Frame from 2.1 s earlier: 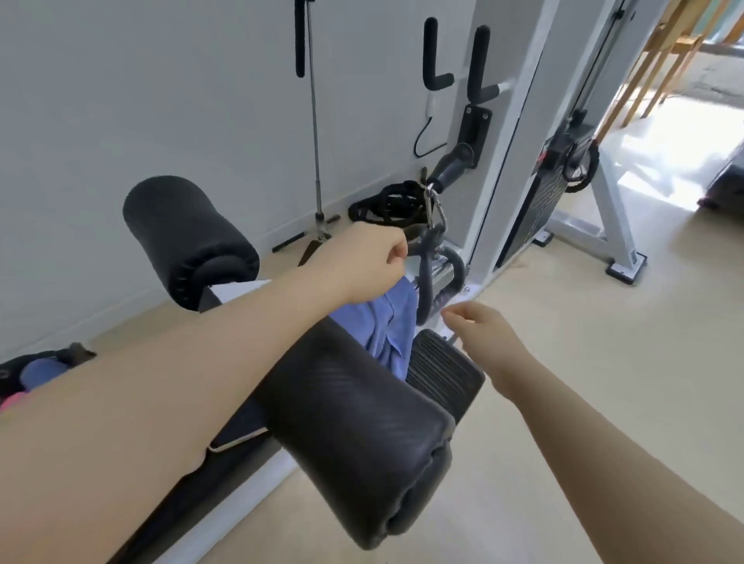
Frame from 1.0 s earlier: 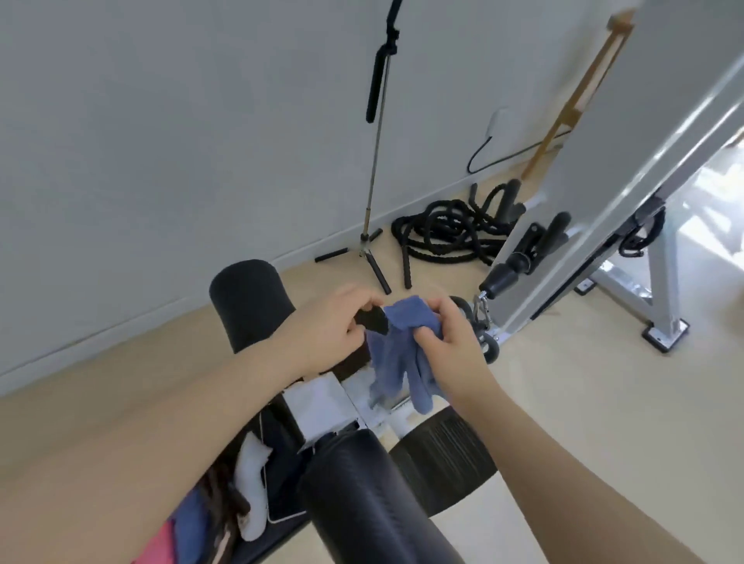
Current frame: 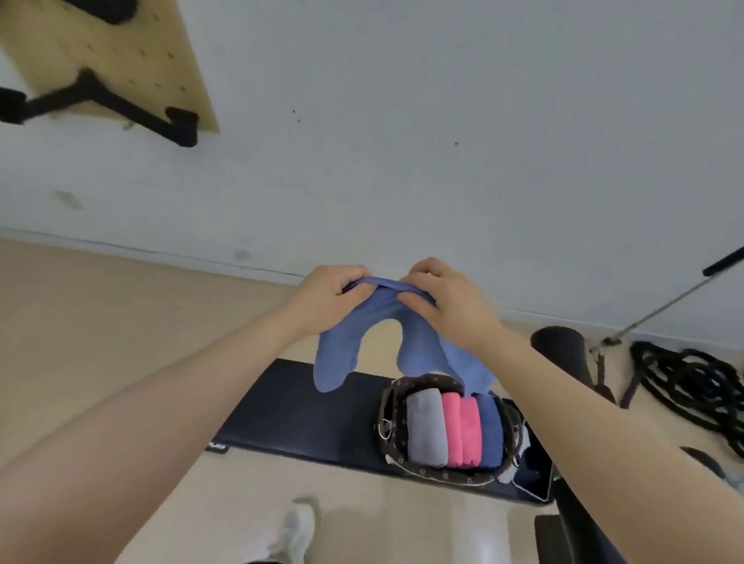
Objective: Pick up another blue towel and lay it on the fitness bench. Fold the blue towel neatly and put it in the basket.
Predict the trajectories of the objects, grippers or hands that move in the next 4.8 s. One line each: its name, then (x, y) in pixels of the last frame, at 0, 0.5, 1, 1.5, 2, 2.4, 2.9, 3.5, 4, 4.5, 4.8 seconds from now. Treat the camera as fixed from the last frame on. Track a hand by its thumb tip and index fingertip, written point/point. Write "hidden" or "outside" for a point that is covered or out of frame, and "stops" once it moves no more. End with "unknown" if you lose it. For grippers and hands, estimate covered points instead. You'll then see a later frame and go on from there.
blue towel: (395, 312) (271, 368) (262, 297) (284, 389) (274, 424) (271, 426) (284, 402) (282, 407) stops
left hand: (365, 283)/(366, 301) (223, 302)/(214, 326) (198, 287)/(200, 289) (241, 413)/(223, 420) (219, 465)/(218, 465) (199, 407)/(209, 400) (207, 399)/(194, 409) (190, 382)/(179, 368) (311, 405)/(315, 385) (309, 412)/(316, 377) (311, 412)/(317, 378)
right hand: (402, 292)/(397, 285) (343, 309)/(335, 315) (350, 298)/(342, 284) (345, 411)/(341, 407) (334, 477)/(330, 472) (261, 416)/(263, 415) (220, 361)/(227, 357) (214, 373)/(212, 359) (357, 406)/(361, 398) (358, 393)/(365, 385) (364, 395)/(367, 376)

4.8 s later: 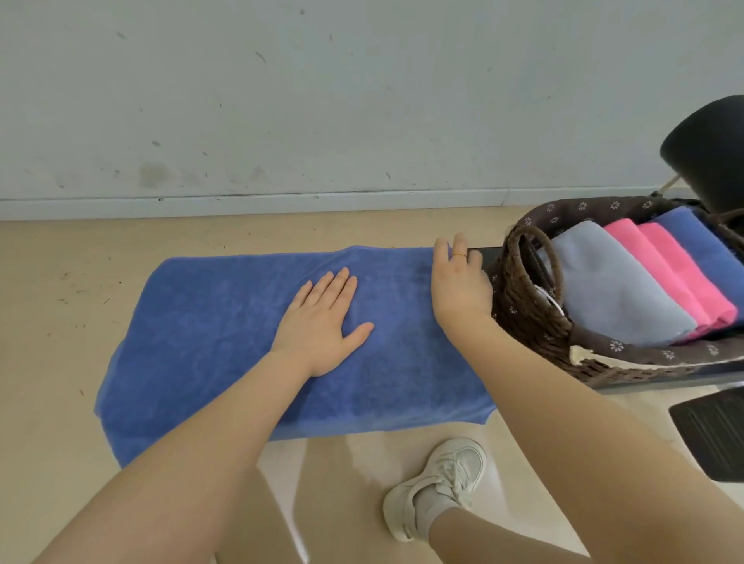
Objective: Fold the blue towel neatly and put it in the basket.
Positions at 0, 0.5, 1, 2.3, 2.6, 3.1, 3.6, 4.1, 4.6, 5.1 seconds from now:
blue towel: (293, 343) (291, 353) (304, 376) (239, 318) (206, 363) (197, 387) (339, 361) (372, 349) (364, 352) (359, 353)
left hand: (371, 322)/(353, 270) (433, 397)/(432, 344) (392, 428)/(406, 369) (103, 391)/(99, 412) (43, 385)/(26, 393) (14, 347)/outside (308, 416)/(316, 405) (358, 291)/(374, 276) (307, 251)/(302, 251) (283, 248)/(266, 253)
right hand: (455, 275)/(447, 243) (498, 382)/(500, 420) (506, 410)/(518, 398) (98, 381)/(103, 388) (72, 364)/(65, 373) (178, 220)/(167, 218) (406, 263)/(396, 229) (444, 265)/(448, 241) (463, 258)/(449, 245) (448, 257)/(452, 262)

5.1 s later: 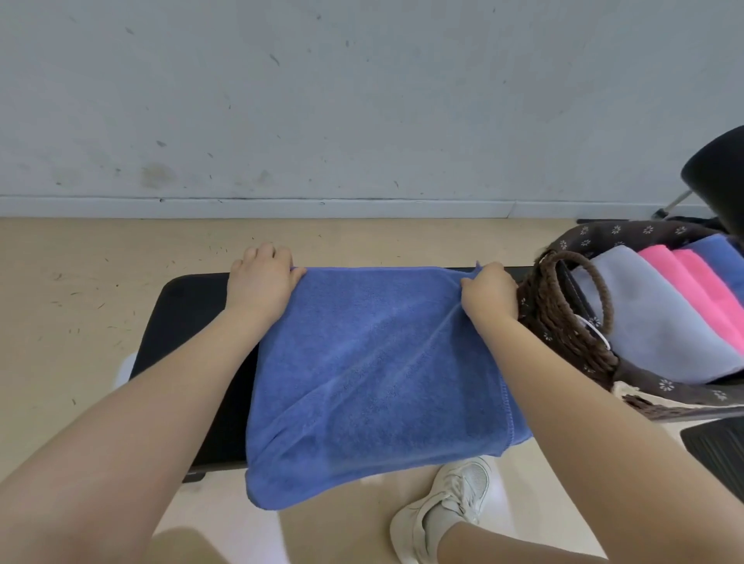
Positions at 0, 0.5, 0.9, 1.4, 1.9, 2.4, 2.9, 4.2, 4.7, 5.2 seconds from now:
blue towel: (378, 374) (342, 371) (339, 375) (332, 384) (343, 398) (342, 380) (340, 402) (352, 362) (358, 350) (350, 348)
left hand: (301, 262)/(281, 266) (230, 252)/(224, 231) (252, 347)/(249, 346) (210, 438)/(217, 413) (226, 431)/(218, 447) (219, 448)/(220, 451) (230, 480)/(230, 481) (224, 300)/(238, 314) (247, 283)/(228, 277) (324, 366)/(291, 290)
right hand: (471, 276)/(474, 281) (426, 258)/(439, 245) (465, 338)/(455, 339) (447, 414)/(468, 432) (490, 438)/(510, 455) (469, 448)/(466, 442) (492, 455)/(493, 438) (474, 306)/(467, 318) (463, 298)/(481, 299) (381, 340)/(403, 297)

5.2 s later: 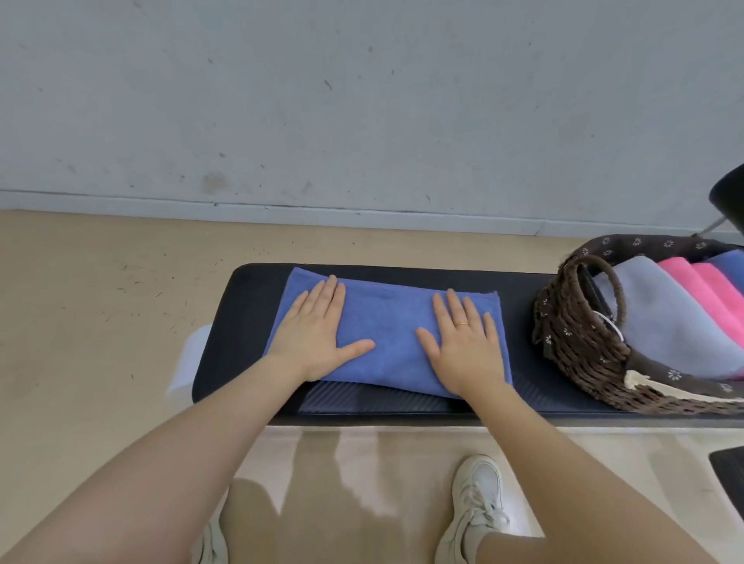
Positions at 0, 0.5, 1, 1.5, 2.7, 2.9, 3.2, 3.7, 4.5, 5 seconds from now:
blue towel: (389, 331) (396, 332) (367, 326) (351, 329) (393, 325) (395, 326) (386, 325) (570, 272) (621, 301) (616, 291)
left hand: (370, 340)/(341, 279) (418, 344)/(393, 285) (422, 384)/(398, 296) (339, 322)/(351, 302) (424, 316)/(413, 313) (420, 302)/(413, 322) (419, 286)/(378, 283) (532, 221)/(558, 240) (614, 268)/(613, 261) (598, 274)/(610, 248)
right hand: (417, 326)/(437, 293) (478, 357)/(499, 359) (415, 318)/(422, 309) (373, 327)/(375, 338) (415, 333)/(438, 292) (428, 320)/(409, 322) (419, 344)/(387, 328) (634, 273)/(643, 233) (646, 321)/(645, 315) (620, 337)/(591, 332)

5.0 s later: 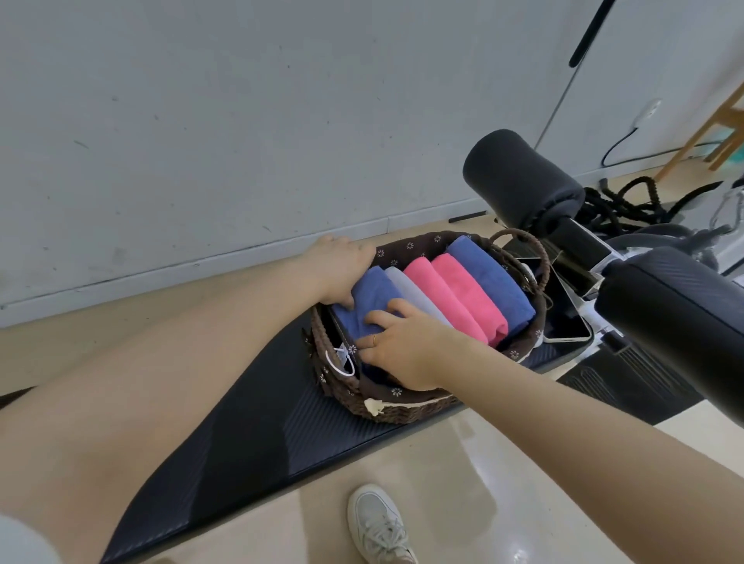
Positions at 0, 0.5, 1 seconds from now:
blue towel: (370, 308) (381, 329) (384, 329)
left hand: (352, 296)/(359, 266) (343, 337)/(341, 336) (392, 354)/(421, 293)
right hand: (376, 356)/(361, 354) (396, 359)/(390, 304) (395, 346)/(438, 288)

